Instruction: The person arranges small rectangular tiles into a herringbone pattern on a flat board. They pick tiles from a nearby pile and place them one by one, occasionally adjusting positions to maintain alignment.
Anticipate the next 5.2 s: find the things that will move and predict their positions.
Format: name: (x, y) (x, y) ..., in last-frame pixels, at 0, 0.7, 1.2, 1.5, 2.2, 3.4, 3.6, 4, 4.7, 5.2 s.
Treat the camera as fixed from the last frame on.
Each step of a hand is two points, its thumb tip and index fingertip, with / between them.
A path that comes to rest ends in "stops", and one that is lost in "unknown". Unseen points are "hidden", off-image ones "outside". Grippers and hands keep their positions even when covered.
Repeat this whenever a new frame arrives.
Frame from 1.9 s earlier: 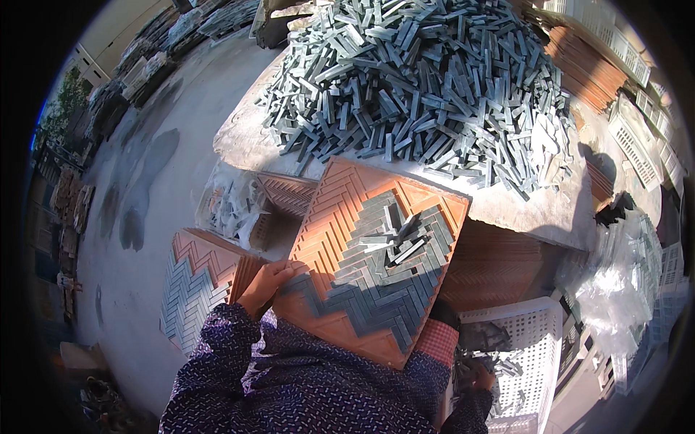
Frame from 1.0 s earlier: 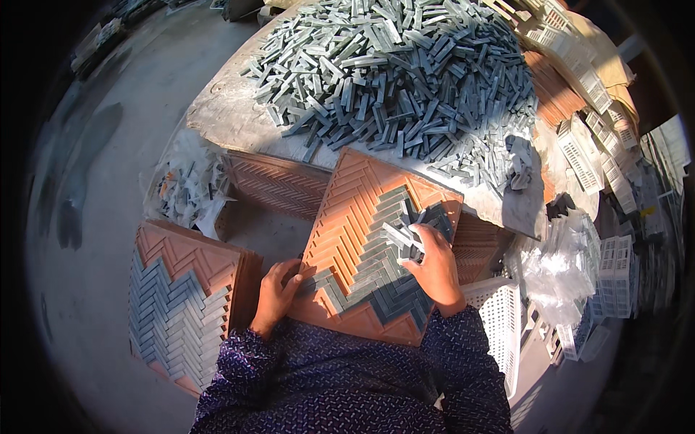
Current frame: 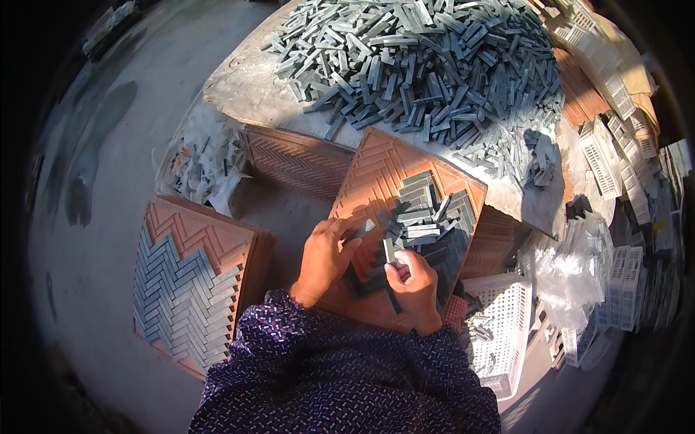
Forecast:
small gray rectangular tile: (361, 230) (331, 248) (337, 249) hidden hidden hidden hidden hidden hidden hidden
small gray rectangular tile: (389, 251) (357, 261) hidden hidden hidden hidden hidden hidden hidden hidden
small gray rectangular tile: hidden hidden hidden hidden (381, 218) (363, 242) hidden hidden hidden hidden
small gray rectangular tile: hidden hidden hidden hidden hidden hidden (399, 240) (417, 276) (385, 252) (366, 240)
left hand: (355, 244)/(352, 227) (324, 259)/(324, 244) (328, 259)/(329, 245) (330, 261)/(335, 249) (327, 260)/(337, 245) (331, 254)/(329, 251) (323, 253)/(323, 244) (381, 254)/(388, 241) (329, 249)/(331, 239) (332, 242)/(333, 235)
right hand: (388, 266)/(397, 253) (360, 264)/(352, 247) (378, 268)/(376, 250) (381, 273)/(380, 259) (381, 218)/(379, 204) (364, 246)/(360, 235) (408, 241)/(408, 230) (414, 279)/(417, 265) (389, 244)/(387, 230) (368, 229)/(364, 218)

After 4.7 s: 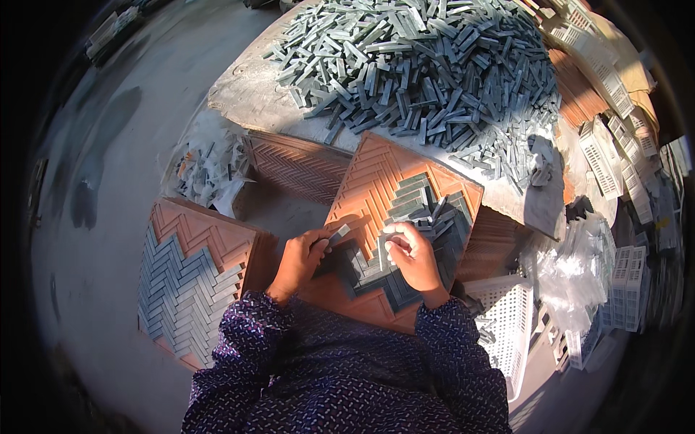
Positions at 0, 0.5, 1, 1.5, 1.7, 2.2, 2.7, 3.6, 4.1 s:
small gray rectangular tile: (382, 252) (364, 240) hidden hidden hidden hidden hidden hidden hidden
small gray rectangular tile: hidden hidden hidden hidden (418, 229) (426, 234) (367, 229) hidden hidden
left hand: (328, 249)/(330, 240) (331, 243)/(332, 235) (333, 243)/(335, 237) (341, 246)/(348, 228) (356, 245)/(361, 229) (401, 250)/(407, 240) (330, 234)/(331, 223) (336, 237)/(339, 225) (362, 234)/(364, 223)
right hand: (386, 244)/(385, 230) (367, 230)/(362, 219) (365, 240)/(362, 225) (426, 235)/(427, 223) (422, 237)/(424, 224) (435, 245)/(430, 233) (372, 235)/(374, 225) (368, 227)/(364, 209) (410, 223)/(407, 208)

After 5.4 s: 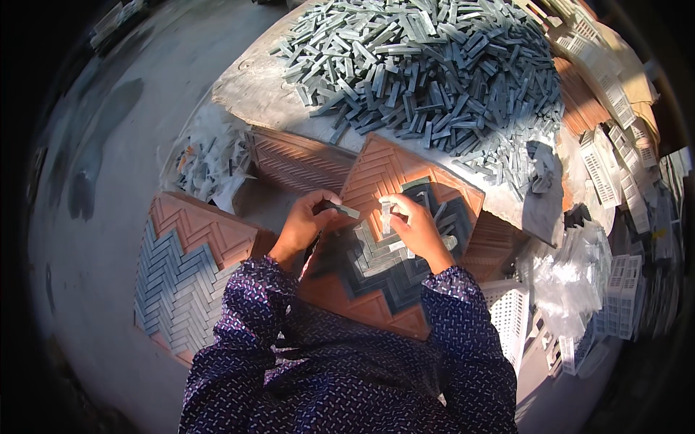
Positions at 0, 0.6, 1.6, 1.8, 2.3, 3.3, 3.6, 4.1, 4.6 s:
small gray rectangular tile: (386, 217) (372, 221) (374, 220) (376, 220) hidden hidden hidden hidden hidden
small gray rectangular tile: hidden hidden hidden hidden (398, 244) (392, 220) (383, 210) (378, 212) (375, 216)
left hand: (336, 212)/(339, 202) (334, 203)/(348, 187) (339, 229)/(348, 213) (338, 230)/(347, 216) (338, 227)/(339, 212) (339, 220)/(338, 216) (323, 216)/(324, 211) (317, 224)/(321, 224) (315, 226)/(319, 227)
right hand: (388, 218)/(385, 197) (373, 213)/(370, 200) (378, 219)/(371, 207) (379, 221)/(372, 208) (403, 245)/(401, 234) (394, 210)/(389, 199) (387, 200)/(382, 191) (382, 199)/(373, 192) (375, 205)/(370, 196)

